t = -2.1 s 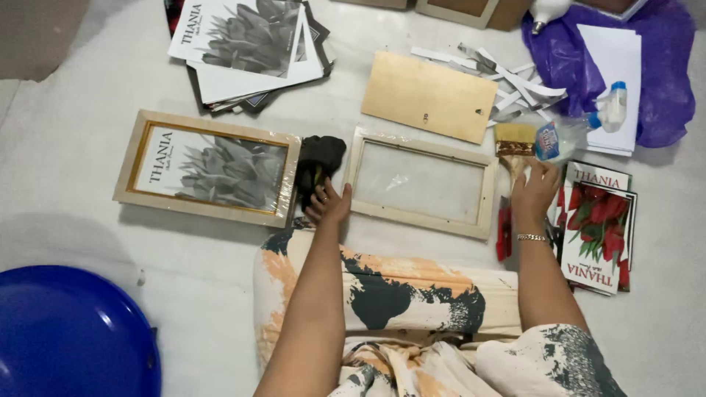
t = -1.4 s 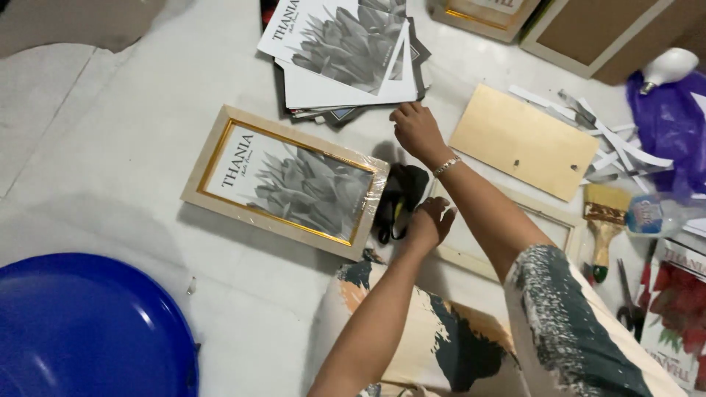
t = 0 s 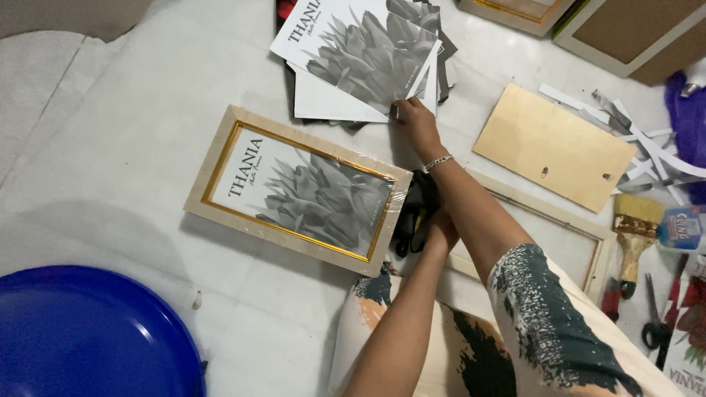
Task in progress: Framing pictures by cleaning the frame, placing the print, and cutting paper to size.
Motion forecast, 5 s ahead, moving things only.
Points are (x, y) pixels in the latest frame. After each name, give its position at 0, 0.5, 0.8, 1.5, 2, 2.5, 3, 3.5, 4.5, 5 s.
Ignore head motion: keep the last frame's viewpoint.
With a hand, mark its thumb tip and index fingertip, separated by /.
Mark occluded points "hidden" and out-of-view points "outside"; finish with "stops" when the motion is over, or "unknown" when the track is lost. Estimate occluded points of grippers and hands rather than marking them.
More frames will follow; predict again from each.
black-and-white THANIA tulip print: (355, 52) (356, 51) (351, 51) (354, 51) (369, 49) (350, 39) (353, 35) (349, 32) (356, 39) (413, 97)
left hand: (459, 211)/(458, 214) (384, 242)/(388, 244) (369, 256)/(372, 257) (459, 203)/(458, 208) (451, 210)/(455, 213) (453, 207)/(444, 205) (455, 207)/(449, 210) (456, 215)/(455, 218) (454, 220)/(451, 216) (450, 216)/(447, 218)
right hand: (397, 124)/(394, 105) (391, 110)/(391, 96) (404, 109)/(405, 101) (395, 108)/(395, 110) (447, 48)/(453, 51) (454, 125)/(457, 116) (400, 86)/(425, 78) (395, 74)/(425, 74) (394, 84)/(423, 74) (480, 120)/(479, 119)

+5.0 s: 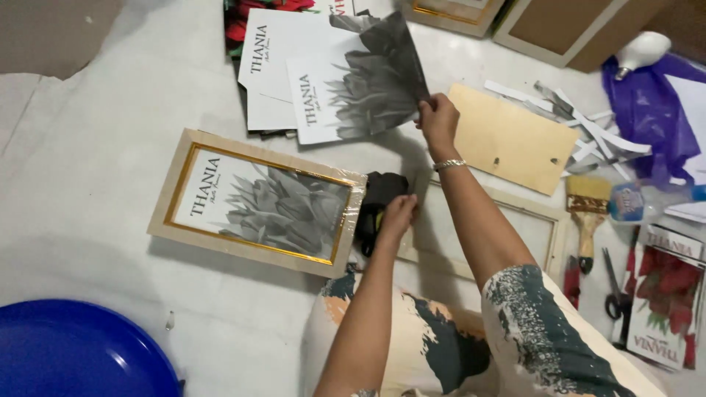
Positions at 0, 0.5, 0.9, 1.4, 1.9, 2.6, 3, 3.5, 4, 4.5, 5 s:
black-and-white THANIA tulip print: (359, 88) (469, 198) (460, 209) (486, 207) (513, 179) (481, 187) (485, 222) (450, 246) (480, 253) (471, 258) (445, 244)
blank white paper sheet: hidden hidden hidden (401, 194) (329, 75) (303, 130) stops
left hand: (414, 197)/(414, 200) (340, 201)/(376, 202) (394, 225)/(384, 215) (387, 206)/(379, 208) (275, 103)/(257, 100) (365, 159)/(366, 155) (392, 225)/(397, 209) (369, 243)/(387, 224) (396, 245)/(402, 242) (396, 225)/(396, 225) (378, 247)/(385, 227)
right hand: (424, 104)/(424, 104) (536, 232)/(535, 234) (520, 240)/(521, 245) (535, 239)/(541, 239) (534, 242)/(538, 244) (523, 237)/(527, 239) (540, 258)/(545, 254) (494, 269)/(492, 255) (531, 278)/(533, 251) (511, 275)/(516, 271) (479, 268)/(498, 253)

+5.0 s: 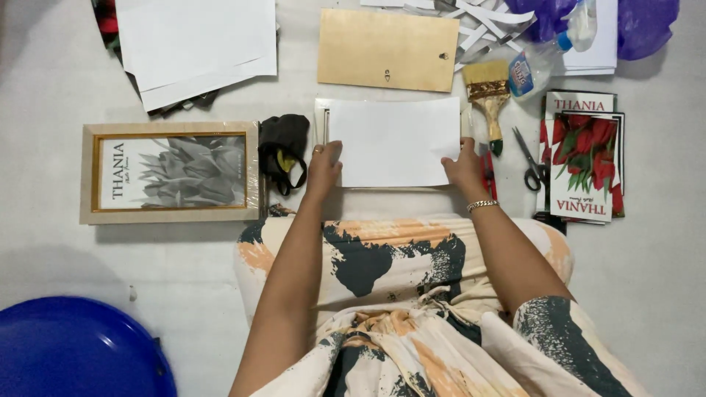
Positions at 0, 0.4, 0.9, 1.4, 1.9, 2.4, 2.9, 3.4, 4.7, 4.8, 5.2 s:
left hand: (339, 165)/(341, 144) (340, 164)/(341, 146) (335, 160)/(340, 143) (340, 168)/(334, 141) (340, 169)/(337, 144) (340, 169)/(338, 144) (339, 168)/(336, 142) (337, 169)/(335, 145) (383, 173)/(382, 169) stops
right hand: (444, 161)/(460, 142) (443, 163)/(464, 122) (440, 164)/(447, 142) (443, 162)/(451, 141) (444, 162)/(452, 141) (428, 161)/(426, 147) (403, 184)/(401, 177) (404, 180)/(402, 174) (399, 178)/(403, 175) (401, 176)/(404, 174) (416, 176)/(421, 176)

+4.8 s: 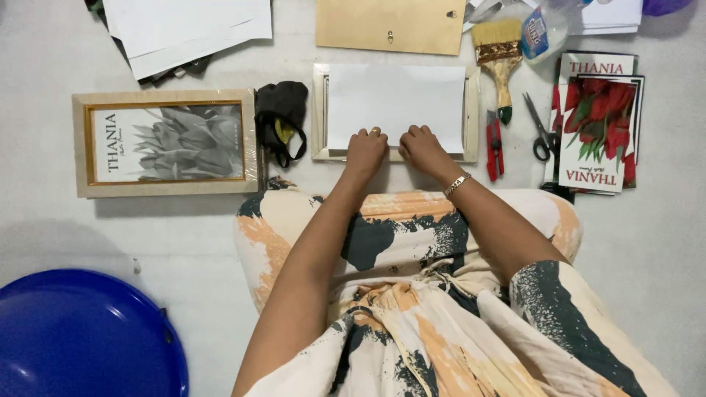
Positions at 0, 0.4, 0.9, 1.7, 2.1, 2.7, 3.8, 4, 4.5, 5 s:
left hand: (382, 145)/(382, 141) (382, 147)/(379, 141) (384, 147)/(378, 140) (384, 146)/(379, 140) (365, 151)/(361, 142) (348, 140)/(346, 136) (362, 142)/(352, 137) (357, 139)/(351, 136) (375, 143)/(375, 142) (384, 167)/(389, 144)
right hand: (402, 149)/(406, 147) (418, 149)/(423, 148) (451, 148)/(459, 145) (392, 154)/(390, 148) (392, 152)/(391, 146) (393, 152)/(391, 144) (395, 145)/(407, 145) (397, 147)/(405, 144) (398, 146)/(404, 143) (432, 147)/(436, 147)

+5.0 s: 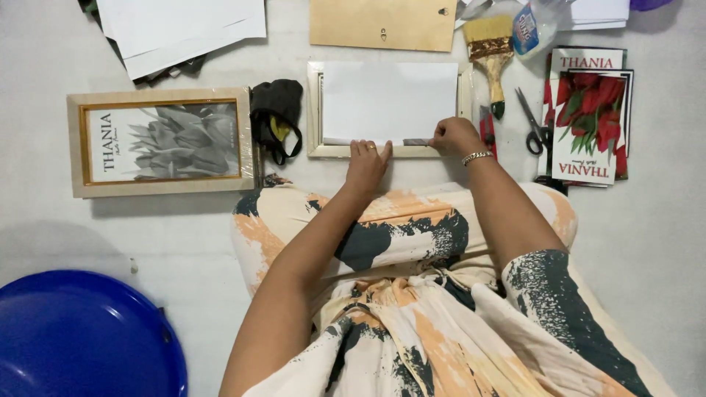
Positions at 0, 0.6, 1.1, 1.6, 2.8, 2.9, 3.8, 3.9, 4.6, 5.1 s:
left hand: (385, 165)/(389, 142) (387, 163)/(389, 141) (391, 158)/(395, 149) (392, 158)/(405, 145) (384, 146)/(390, 140) (380, 144)/(387, 137) (329, 134)/(330, 139) (328, 135)/(329, 139) (376, 117)/(386, 84) (384, 129)/(369, 78)
right hand: (433, 144)/(437, 144) (439, 139)/(443, 136) (436, 137)/(433, 138) (418, 148)/(414, 145) (404, 151)/(398, 141) (401, 150)/(395, 143) (408, 143)/(402, 144) (416, 141)/(411, 144) (411, 126)/(410, 125) (412, 96)/(415, 80)

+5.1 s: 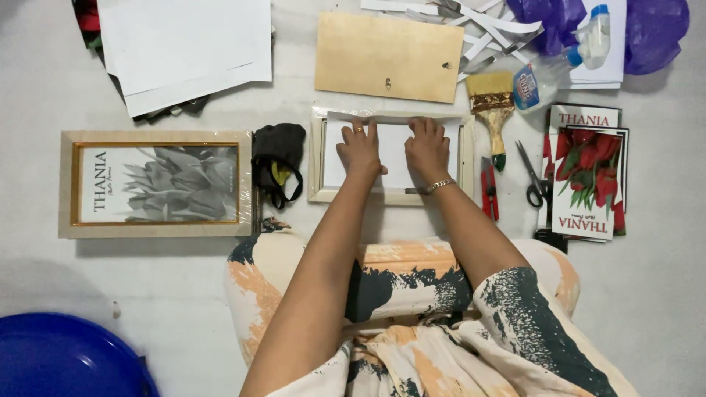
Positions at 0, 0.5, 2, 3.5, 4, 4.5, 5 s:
left hand: (383, 170)/(371, 123) (386, 170)/(367, 123) (389, 168)/(380, 125) (385, 168)/(384, 126) (384, 170)/(385, 126) (380, 171)/(384, 126) (400, 157)/(421, 131)
right hand: (410, 141)/(413, 126) (409, 130)/(405, 123) (420, 149)/(411, 124) (426, 145)/(434, 127) (426, 153)/(427, 146) (420, 151)/(427, 131) (419, 154)/(423, 133)

